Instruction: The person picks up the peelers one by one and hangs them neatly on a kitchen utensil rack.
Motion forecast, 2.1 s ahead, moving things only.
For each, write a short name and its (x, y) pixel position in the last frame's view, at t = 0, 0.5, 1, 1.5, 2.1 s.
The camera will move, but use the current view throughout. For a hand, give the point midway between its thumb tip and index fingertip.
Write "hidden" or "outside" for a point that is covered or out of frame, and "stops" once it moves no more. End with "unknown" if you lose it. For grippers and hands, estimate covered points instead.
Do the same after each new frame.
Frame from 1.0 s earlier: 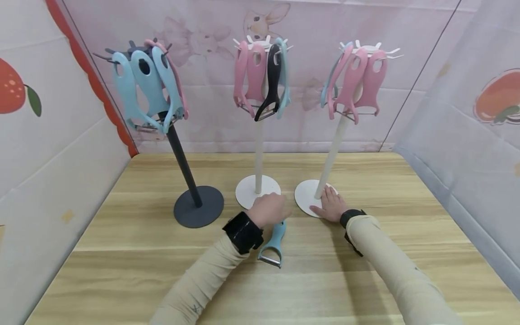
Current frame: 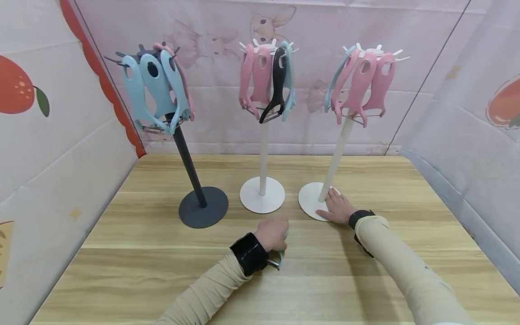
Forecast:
light blue peeler: (282, 251) (286, 239) (303, 184) (324, 93) (331, 54)
left hand: (279, 239) (284, 234) (303, 174) (318, 87) (323, 58)

